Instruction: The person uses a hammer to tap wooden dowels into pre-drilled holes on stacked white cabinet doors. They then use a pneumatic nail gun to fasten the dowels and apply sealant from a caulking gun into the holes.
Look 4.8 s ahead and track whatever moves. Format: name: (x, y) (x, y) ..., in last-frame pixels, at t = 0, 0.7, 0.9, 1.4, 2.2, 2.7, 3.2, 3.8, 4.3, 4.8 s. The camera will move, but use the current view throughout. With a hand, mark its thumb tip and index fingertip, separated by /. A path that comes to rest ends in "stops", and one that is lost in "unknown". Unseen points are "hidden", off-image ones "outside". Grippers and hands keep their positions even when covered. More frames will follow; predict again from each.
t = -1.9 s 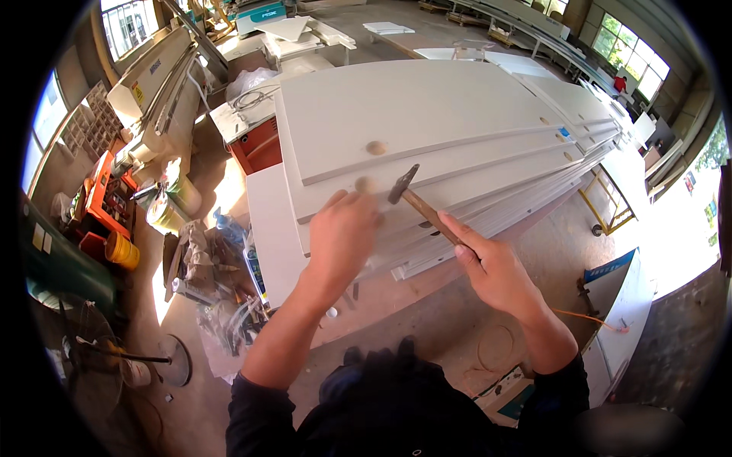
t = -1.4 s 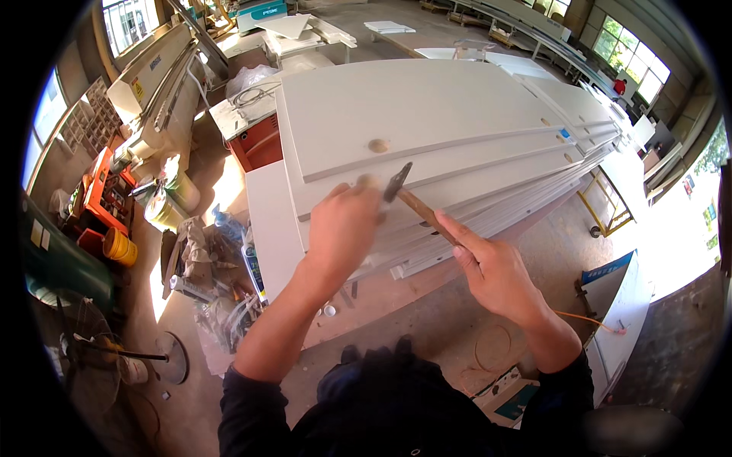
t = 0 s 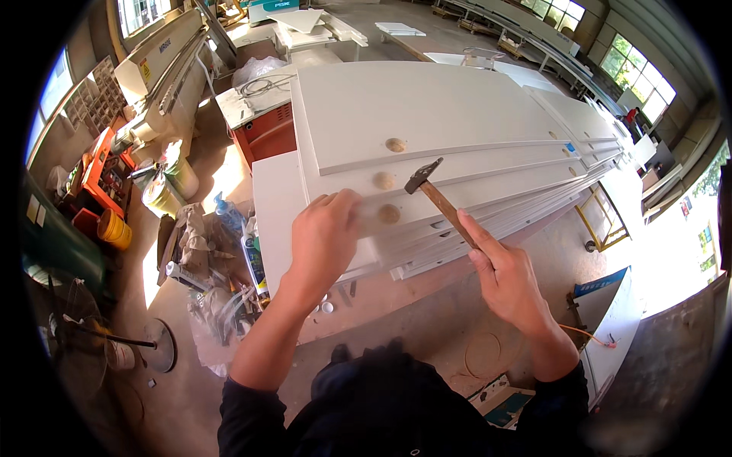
wooden-handled hammer: (444, 206) (415, 222) (421, 204) (421, 201) (403, 228) (473, 289) (501, 316) (582, 267) (601, 194) (597, 161)
handful of small white dowels: hidden hidden hidden hidden hidden hidden (458, 326) (571, 241) hidden hidden
left hand: (352, 220)/(353, 207) (357, 216)/(359, 204) (354, 216)/(357, 205) (348, 219)/(348, 204) (292, 227)/(286, 211) (377, 352)/(379, 345) (459, 328)/(458, 322) (568, 243)/(569, 239) (591, 143)/(593, 140) (566, 127)/(568, 125)
right hand: (476, 257)/(465, 213) (453, 255)/(439, 217) (452, 256)/(438, 217) (449, 257)/(435, 213) (448, 263)/(431, 221) (460, 313)/(460, 320) (497, 336)/(499, 342) (580, 276)/(580, 283) (602, 206)/(598, 208) (604, 172)/(597, 171)

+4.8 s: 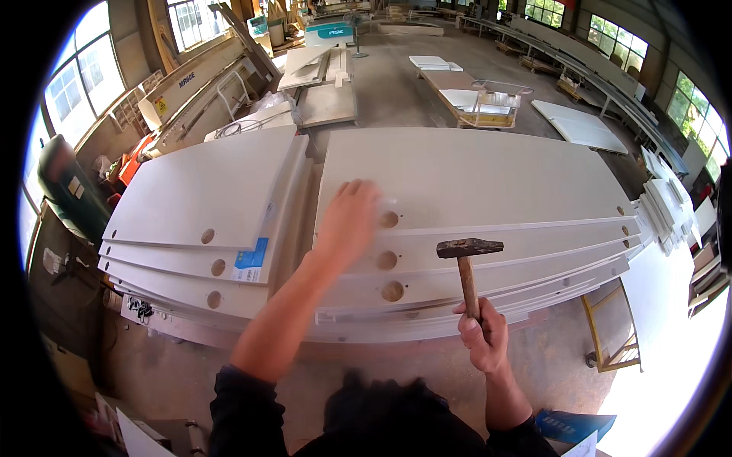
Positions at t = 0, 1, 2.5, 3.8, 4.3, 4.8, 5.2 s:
wooden-handled hammer: (469, 286) (452, 208) (444, 208) (411, 227) (408, 229) (408, 228) (443, 251)
handful of small white dowels: hidden (403, 212) hidden hidden hidden hidden (399, 253)
left hand: (371, 202)/(374, 198) (388, 212)/(389, 210) (362, 207)/(363, 204) (369, 211)/(369, 208) (360, 212)/(357, 209) (350, 203)/(350, 200) (384, 252)/(382, 249)
right hand: (470, 317)/(463, 307) (473, 252)/(463, 217) (465, 261)/(453, 220) (442, 260)/(429, 219) (438, 263)/(424, 224) (440, 264)/(427, 222) (467, 297)/(462, 257)

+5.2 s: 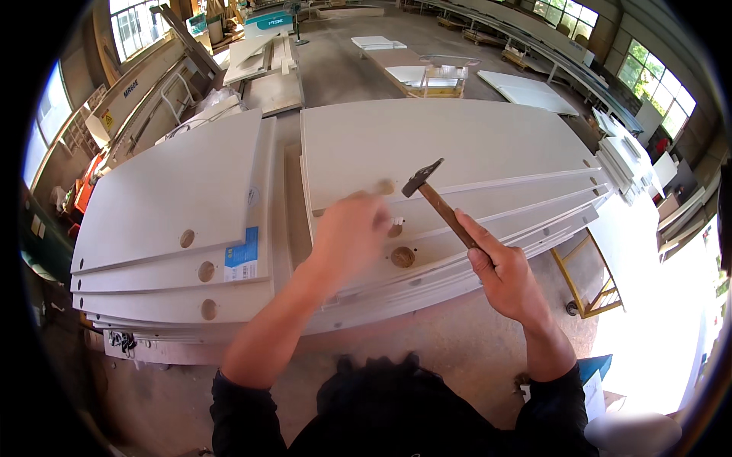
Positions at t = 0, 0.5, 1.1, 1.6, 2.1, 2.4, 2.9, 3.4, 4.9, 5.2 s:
wooden-handled hammer: (445, 211) (457, 214) (441, 230) (435, 230) (437, 228) (428, 225) (422, 214) (418, 218) (451, 238) (468, 242)
handful of small white dowels: (397, 222) (399, 219) hidden hidden hidden hidden hidden hidden (413, 248) hidden
left hand: (381, 223)/(379, 220) (388, 221)/(386, 219) (388, 225)/(387, 221) (357, 226)/(358, 216) (350, 232)/(353, 225) (359, 229)/(357, 222) (361, 228)/(361, 222) (356, 236)/(351, 230) (401, 253)/(398, 252) (398, 252)/(396, 250)
right hand: (475, 251)/(465, 214) (485, 259)/(474, 222) (476, 262)/(462, 223) (476, 266)/(458, 224) (475, 267)/(457, 227) (464, 267)/(449, 226) (454, 262)/(437, 222) (454, 265)/(436, 222) (483, 280)/(472, 244) (496, 293)/(486, 256)

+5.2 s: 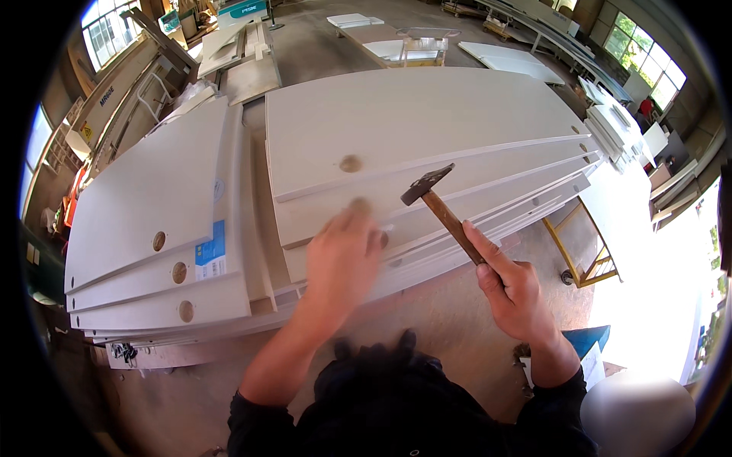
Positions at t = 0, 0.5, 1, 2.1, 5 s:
wooden-handled hammer: (447, 218) (437, 232) (426, 239) (428, 237) (543, 244)
left hand: (373, 233)/(370, 231) (374, 233)/(372, 231) (372, 233)/(373, 229) (337, 235)/(335, 232) (481, 227)/(481, 223)
right hand: (482, 273)/(468, 232) (477, 278)/(462, 234) (475, 282)/(456, 237) (475, 281)/(451, 240) (551, 286)/(558, 249)

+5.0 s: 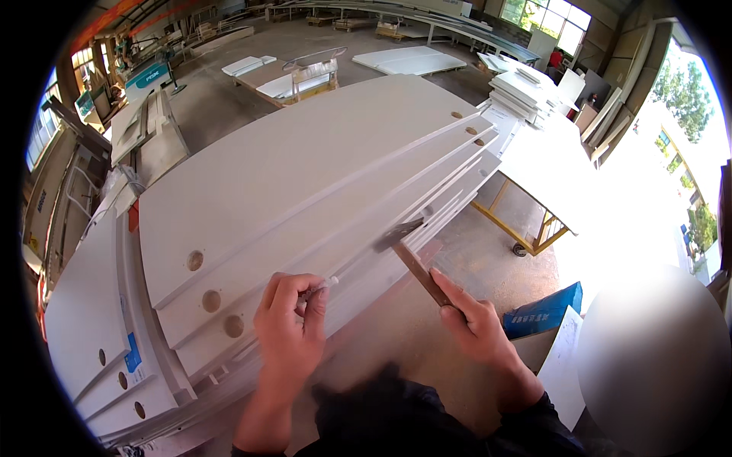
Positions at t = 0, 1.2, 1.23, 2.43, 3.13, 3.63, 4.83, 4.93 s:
wooden-handled hammer: (420, 271) (486, 114) (483, 113) (471, 108) (470, 102) (470, 116) (465, 103) (463, 118)
handful of small white dowels: (325, 284) (441, 120) (440, 120) (442, 119) (427, 115) (424, 121) stops
left hand: (322, 289)/(318, 286) (435, 121)/(432, 119) (434, 122)/(432, 121) (439, 120)/(435, 118) (432, 115)/(428, 115) (428, 122)/(425, 120) stops
right hand: (448, 311)/(439, 271) (504, 137)/(495, 116) (503, 135)/(493, 115) (497, 128)/(482, 108) (494, 127)/(481, 106) (495, 132)/(480, 113) (491, 127)/(475, 106) (490, 130)/(474, 109)

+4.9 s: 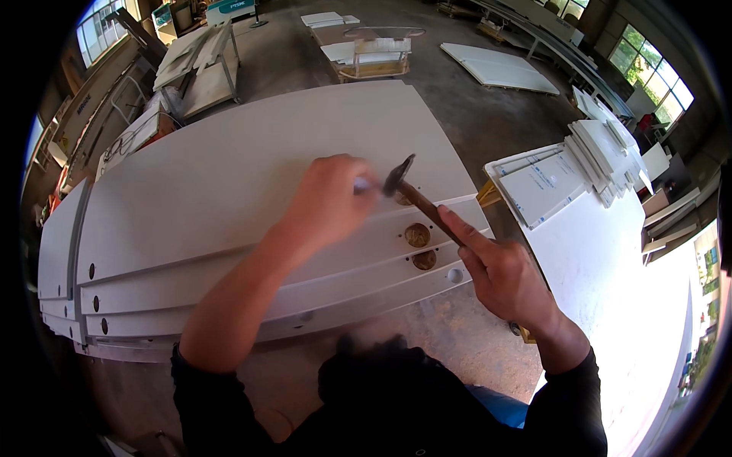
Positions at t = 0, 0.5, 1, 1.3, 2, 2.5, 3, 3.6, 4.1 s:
wooden-handled hammer: (427, 207) (427, 188) (423, 205) (486, 199) (473, 231) (464, 237) (462, 240) (475, 230) (460, 234)
handful of small white dowels: (363, 184) (346, 174) (343, 175) (416, 220) (423, 227) hidden hidden (367, 242) (366, 246)
left hand: (373, 190)/(368, 185) (359, 178)/(354, 176) (358, 178)/(355, 174) (402, 223)/(398, 216) (413, 229)/(411, 226) (410, 228)/(413, 221) (409, 225)/(408, 223) (379, 231)/(376, 226) (376, 239)/(376, 235)
right hand: (473, 245)/(458, 198) (475, 241)/(457, 192) (468, 252)/(450, 205) (505, 255)/(501, 211) (506, 279)/(497, 237) (503, 286)/(494, 242) (504, 284)/(493, 242) (503, 284)/(494, 241) (496, 285)/(485, 243)

